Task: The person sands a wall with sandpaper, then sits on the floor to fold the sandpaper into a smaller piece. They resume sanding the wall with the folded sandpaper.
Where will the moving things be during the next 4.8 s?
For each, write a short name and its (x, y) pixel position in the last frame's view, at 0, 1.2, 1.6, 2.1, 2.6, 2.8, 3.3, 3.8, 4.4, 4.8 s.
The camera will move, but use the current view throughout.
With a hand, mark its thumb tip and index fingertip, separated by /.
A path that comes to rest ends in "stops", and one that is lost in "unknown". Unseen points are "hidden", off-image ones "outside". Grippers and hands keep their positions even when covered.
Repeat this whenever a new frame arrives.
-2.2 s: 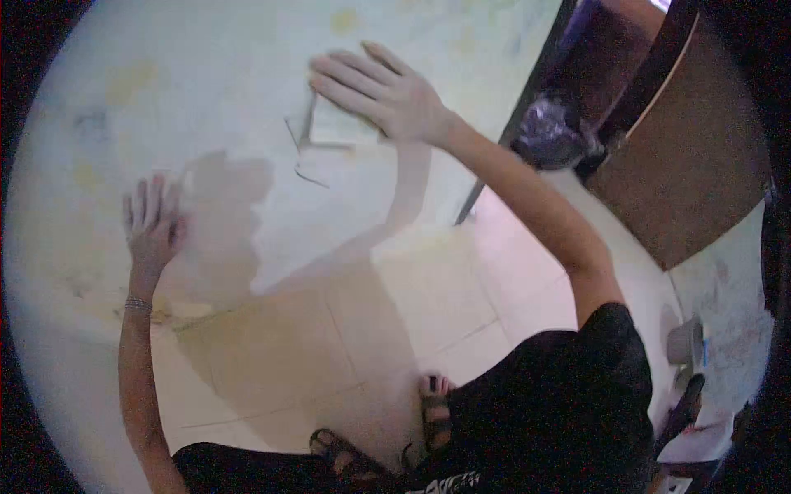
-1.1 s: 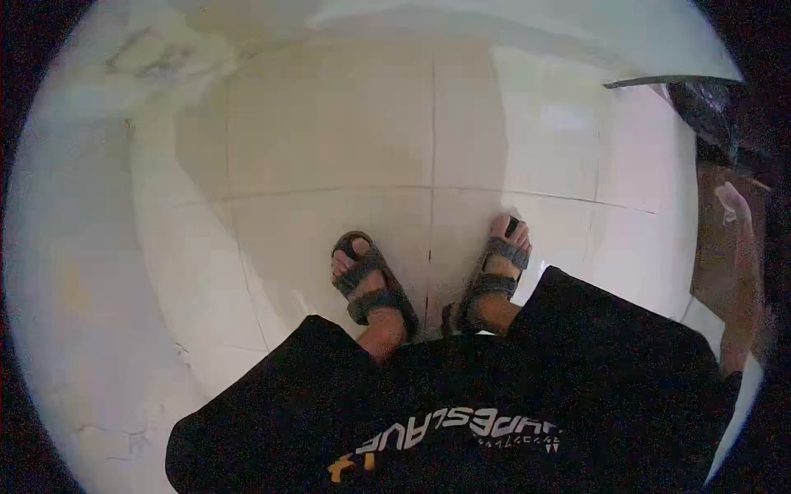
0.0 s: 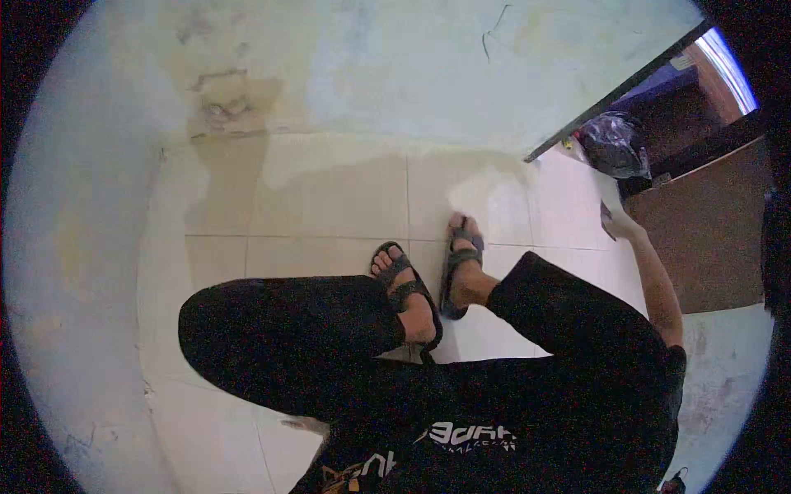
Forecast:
reddish-brown sandpaper with white backing: (608, 220) (579, 120) (450, 129) (427, 144) (414, 154) (397, 153) (391, 158) (394, 153) stops
left hand: (359, 342)/(351, 333) (295, 410)/(267, 413) (270, 401)/(243, 401) (266, 234)/(270, 231) (375, 152)/(369, 144) (379, 140)/(370, 129) (371, 139)/(376, 146) (381, 143)/(379, 143) (384, 143)/(379, 145) (389, 138)/(382, 139)
right hand: (607, 208)/(604, 194) (585, 120)/(575, 117) (449, 122)/(440, 123) (422, 144)/(417, 145) (411, 150)/(408, 151) (394, 152)/(393, 156) (390, 159)/(389, 155) (392, 146)/(390, 147) (411, 134)/(391, 140) (400, 140)/(388, 147)

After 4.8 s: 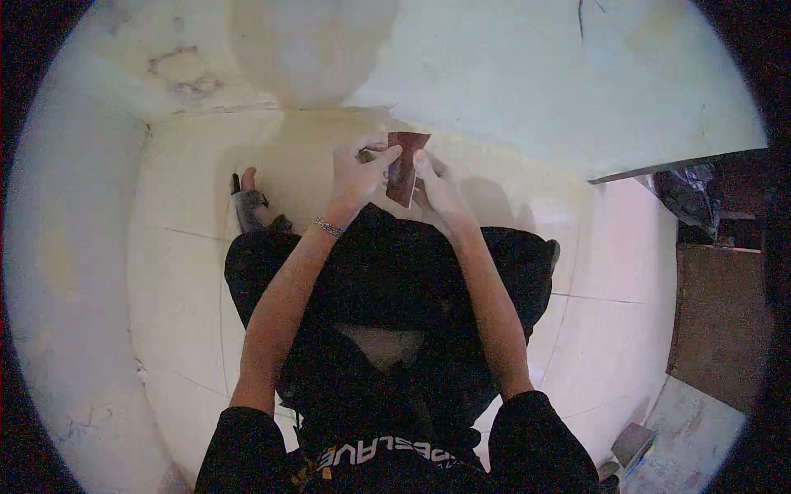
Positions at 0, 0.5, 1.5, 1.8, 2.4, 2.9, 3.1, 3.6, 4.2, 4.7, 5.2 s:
reddish-brown sandpaper with white backing: (404, 165) (411, 158) (421, 145) (413, 152) (403, 159) (404, 177) (401, 178) (392, 175) (394, 171) (390, 181) (396, 181)
left hand: (398, 146)/(389, 144) (396, 141)/(388, 138) (401, 143)/(396, 126) (404, 149)/(394, 136) (378, 155)/(380, 123) (390, 186)/(405, 158) (388, 184)/(396, 161) (381, 180)/(380, 161) (388, 173)/(394, 152) stops
right hand: (413, 152)/(400, 152) (426, 150)/(401, 143) (455, 137)/(410, 136) (420, 156)/(403, 142) (396, 186)/(407, 161) (398, 192)/(412, 169) (394, 193)/(407, 163) (399, 188)/(409, 160) (393, 185)/(406, 160) (397, 182)/(409, 158) (404, 182)/(412, 164)

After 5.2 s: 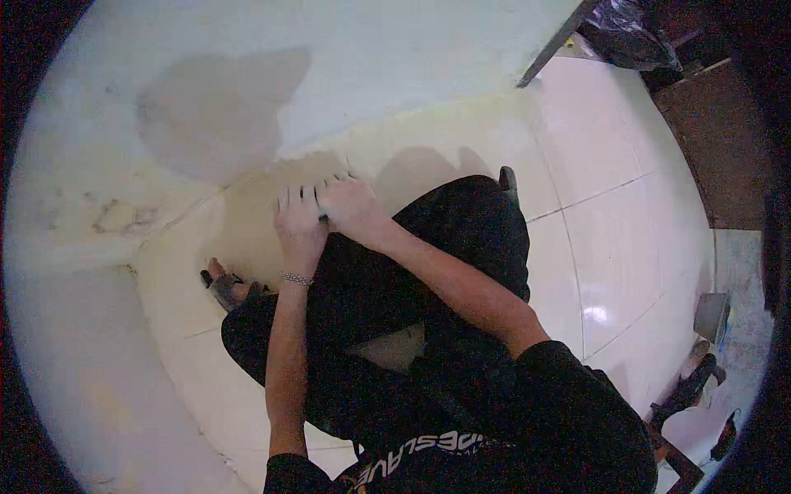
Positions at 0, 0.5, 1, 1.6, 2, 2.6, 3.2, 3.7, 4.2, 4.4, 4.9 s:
left hand: (316, 210)/(310, 193) (318, 215)/(312, 200) (323, 217)/(314, 207) (320, 214)/(308, 205) (323, 218)/(309, 209) (326, 217)/(312, 210) (323, 219)/(311, 211) (320, 215)/(311, 205) (325, 211)/(310, 189) (323, 210)/(321, 191) (328, 216)/(321, 214)

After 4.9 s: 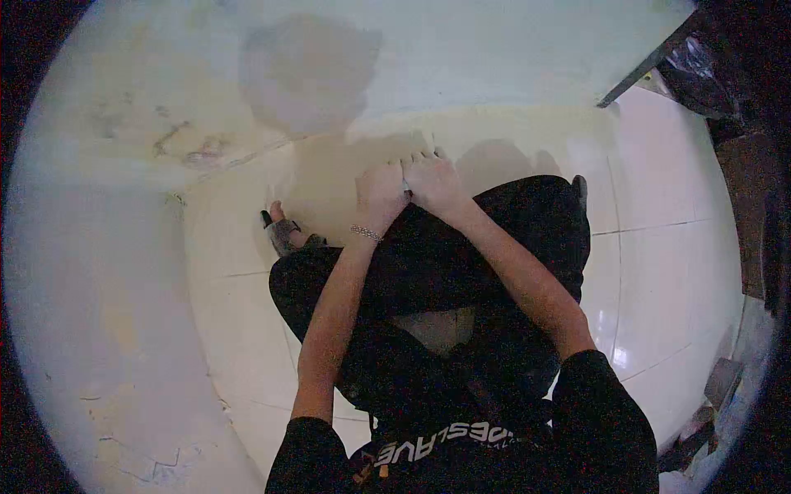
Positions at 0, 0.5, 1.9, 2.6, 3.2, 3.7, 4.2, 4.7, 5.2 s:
reddish-brown sandpaper with white backing: (407, 190) (407, 185) (403, 186) (405, 189) (405, 182) (406, 184) (401, 179) (396, 164) (392, 157)
left hand: (402, 185)/(395, 180) (406, 191)/(397, 179) (404, 192)/(392, 184) (395, 199)/(394, 187) (402, 191)/(395, 173) (402, 193)/(396, 178) (400, 190)/(391, 174) (400, 184)/(384, 165) (408, 185)/(402, 170)
right hand: (414, 186)/(410, 167) (413, 180)/(415, 172) (406, 180)/(406, 171) (407, 192)/(409, 176) (404, 186)/(403, 166) (412, 190)/(410, 171) (404, 186)/(402, 163) (400, 183)/(397, 151) (391, 175)/(388, 159)

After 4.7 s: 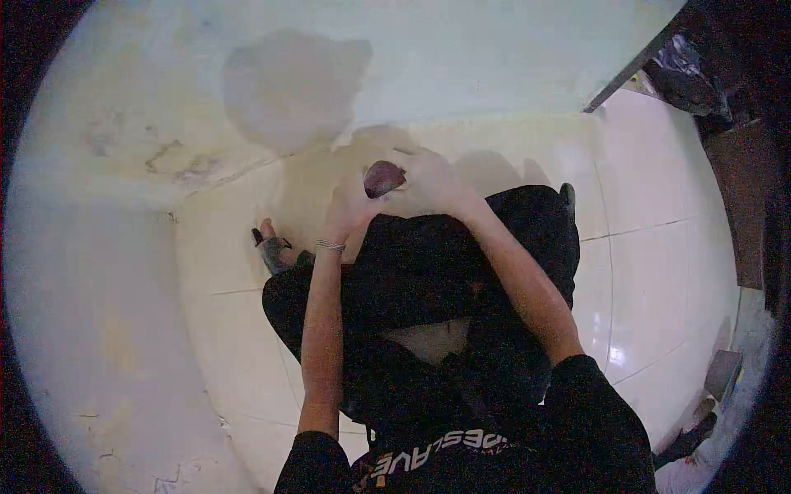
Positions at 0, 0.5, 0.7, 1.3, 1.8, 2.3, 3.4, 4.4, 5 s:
reddish-brown sandpaper with white backing: (384, 179) (380, 173) (380, 168) (375, 155) (371, 145) (375, 155) (385, 151) (389, 152) (391, 150)
left hand: (388, 199)/(373, 180) (396, 201)/(390, 185) (397, 190)/(385, 173) (391, 176)/(349, 132) (392, 165)/(352, 143) (363, 154)/(374, 153) (394, 168)/(377, 161) (410, 174)/(387, 157) (402, 170)/(396, 156)
right hand: (389, 198)/(385, 167) (379, 191)/(376, 175) (381, 179)/(381, 164) (390, 153)/(385, 140) (413, 120)/(388, 130) (392, 144)/(383, 141) (388, 146)/(389, 149) (399, 135)/(395, 141) (413, 123)/(393, 137)

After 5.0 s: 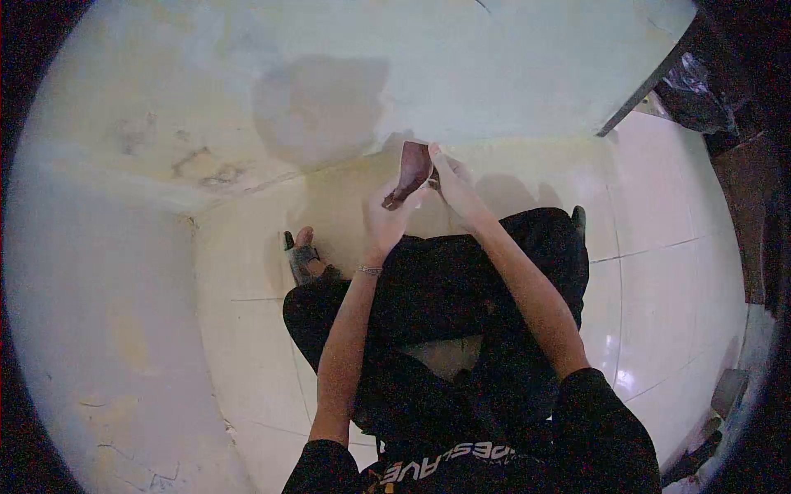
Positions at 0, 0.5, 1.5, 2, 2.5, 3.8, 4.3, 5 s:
reddish-brown sandpaper with white backing: (413, 172) (425, 174) (436, 172) (432, 173) (411, 206) stops
left hand: (423, 191)/(417, 178) (432, 201)/(422, 181) (455, 219)/(428, 176) (439, 206)/(429, 186) (382, 185)/(410, 185) (398, 196)/(404, 187) (407, 200)/(402, 188) (384, 185)/(393, 192)
right hand: (434, 146)/(415, 158) (435, 149)/(424, 159) (448, 143)/(438, 156) (440, 148)/(433, 163) (412, 174)/(410, 190) (412, 182)/(403, 190) (411, 187)/(408, 188) (419, 176)/(408, 183)

